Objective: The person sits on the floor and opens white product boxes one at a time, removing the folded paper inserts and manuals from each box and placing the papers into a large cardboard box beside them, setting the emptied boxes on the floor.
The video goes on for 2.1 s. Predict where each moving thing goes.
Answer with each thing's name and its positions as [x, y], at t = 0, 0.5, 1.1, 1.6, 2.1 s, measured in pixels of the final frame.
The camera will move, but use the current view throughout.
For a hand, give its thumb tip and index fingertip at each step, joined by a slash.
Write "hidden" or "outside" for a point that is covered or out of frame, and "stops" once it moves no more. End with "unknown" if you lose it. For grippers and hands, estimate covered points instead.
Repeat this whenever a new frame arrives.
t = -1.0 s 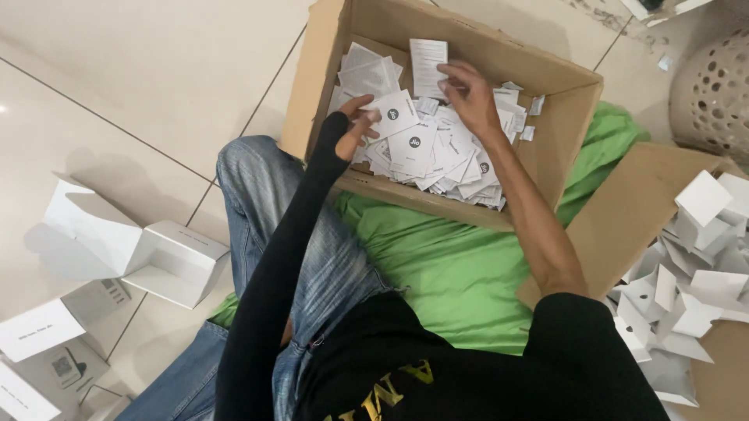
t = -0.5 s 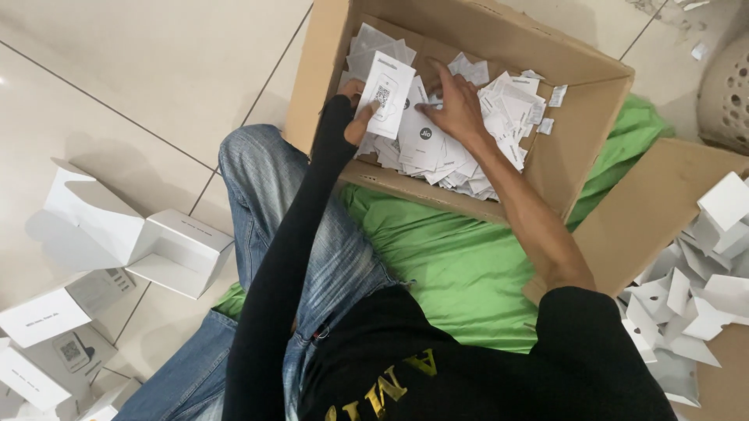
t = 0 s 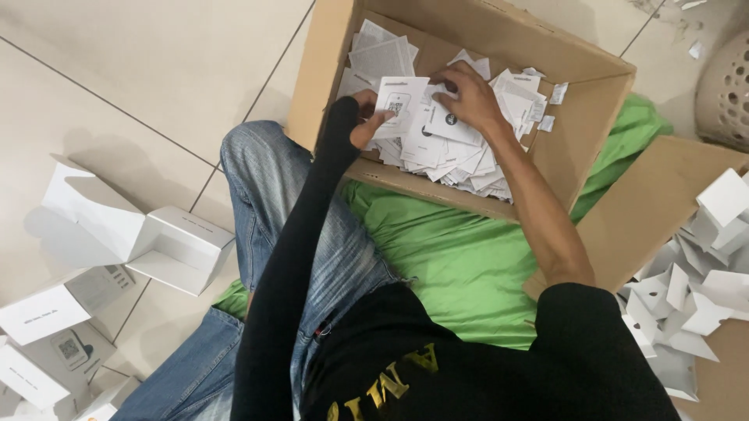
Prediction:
white QR-code leaflet stack: [399, 106] [400, 112] [403, 110] [274, 170] [180, 293]
white printed paper leaflet: [454, 119] [455, 117] [435, 84] hidden hidden
left hand: [390, 114]/[384, 112] [390, 112]/[384, 108] [386, 114]/[383, 113] [276, 177]/[274, 153] [186, 295]/[163, 289]
right hand: [436, 98]/[434, 81] [458, 88]/[461, 75] [445, 67]/[447, 60] [295, 171]/[288, 157] [178, 290]/[147, 263]

